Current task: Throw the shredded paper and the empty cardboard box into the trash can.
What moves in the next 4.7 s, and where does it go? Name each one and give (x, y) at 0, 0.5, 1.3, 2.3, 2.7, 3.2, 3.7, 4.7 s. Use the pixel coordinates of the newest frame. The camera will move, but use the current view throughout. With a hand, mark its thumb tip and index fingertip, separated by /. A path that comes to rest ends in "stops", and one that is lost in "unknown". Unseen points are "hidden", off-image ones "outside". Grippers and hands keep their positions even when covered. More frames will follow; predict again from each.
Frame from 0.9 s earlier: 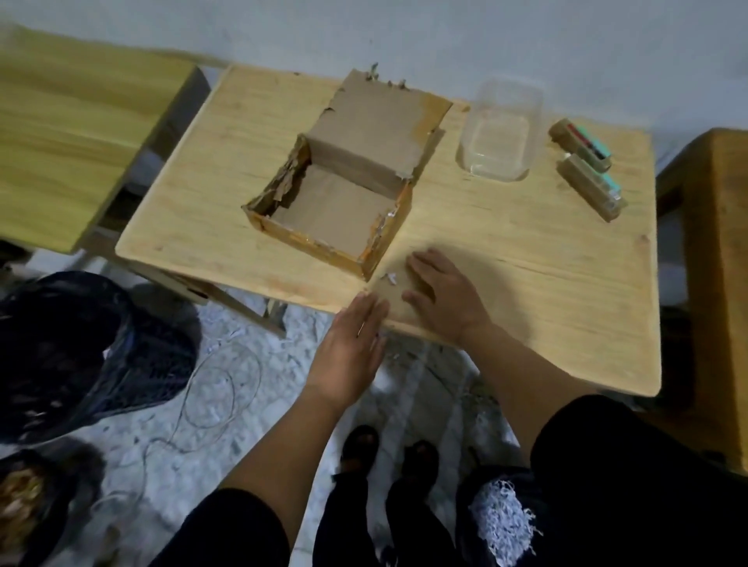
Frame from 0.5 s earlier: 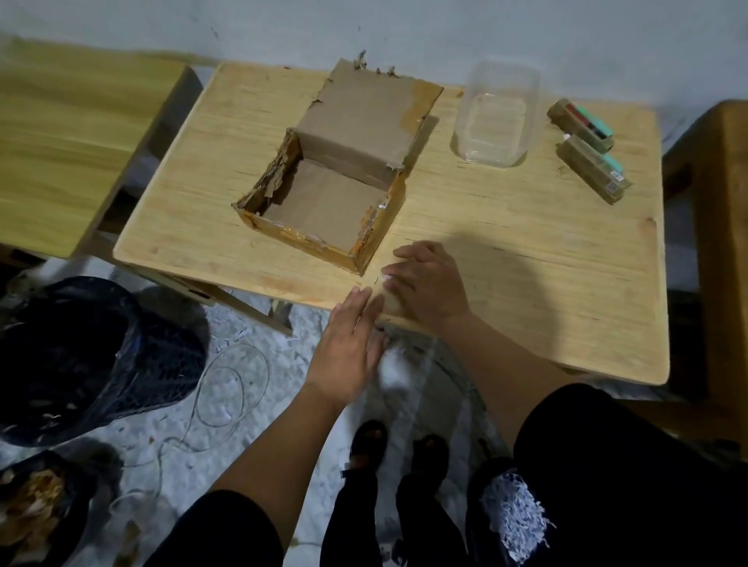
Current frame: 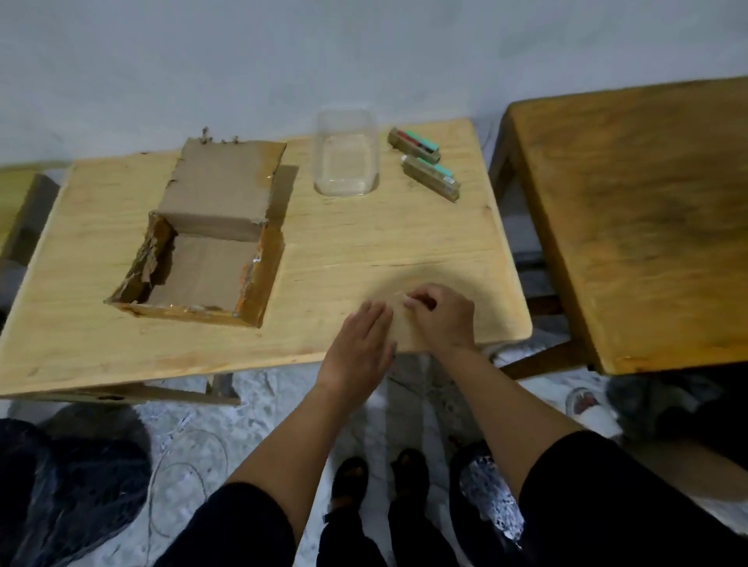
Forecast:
small white paper shred: (408, 299) (539, 371) hidden hidden hidden hidden hidden hidden
open brown cardboard box: (210, 237) (210, 237) (210, 237) (235, 235) (243, 238) (312, 199) (570, 480) (527, 526)
left hand: (393, 344)/(386, 321) (463, 340)/(473, 308) (474, 371)/(476, 360) (184, 289)/(133, 224) (154, 316)/(130, 243) (178, 285)/(170, 189) (430, 549)/(483, 433) (594, 551)/(612, 514)
right hand: (406, 299)/(408, 296) (542, 377)/(537, 373) (581, 478)/(636, 458) (221, 303)/(283, 243) (188, 321)/(239, 276) (227, 309)/(311, 267) outside outside

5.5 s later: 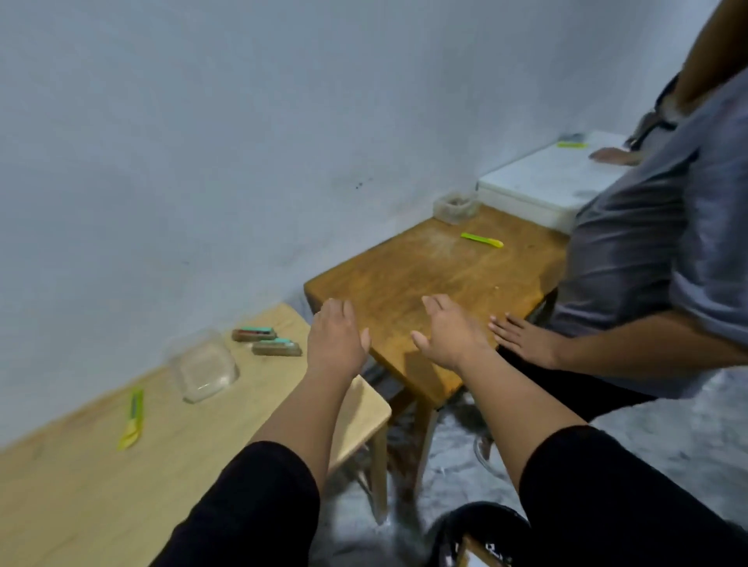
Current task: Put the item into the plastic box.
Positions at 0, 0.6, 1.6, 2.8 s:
pair of small brown and teal packs: (267, 341) (267, 341) (243, 334) (200, 344)
left hand: (368, 324)/(351, 308) (195, 363)/(167, 348) (208, 376)/(163, 369) (203, 382)/(164, 373)
right hand: (412, 327)/(424, 290) (255, 341)/(267, 306) (251, 349)/(252, 317) (195, 360)/(216, 332)

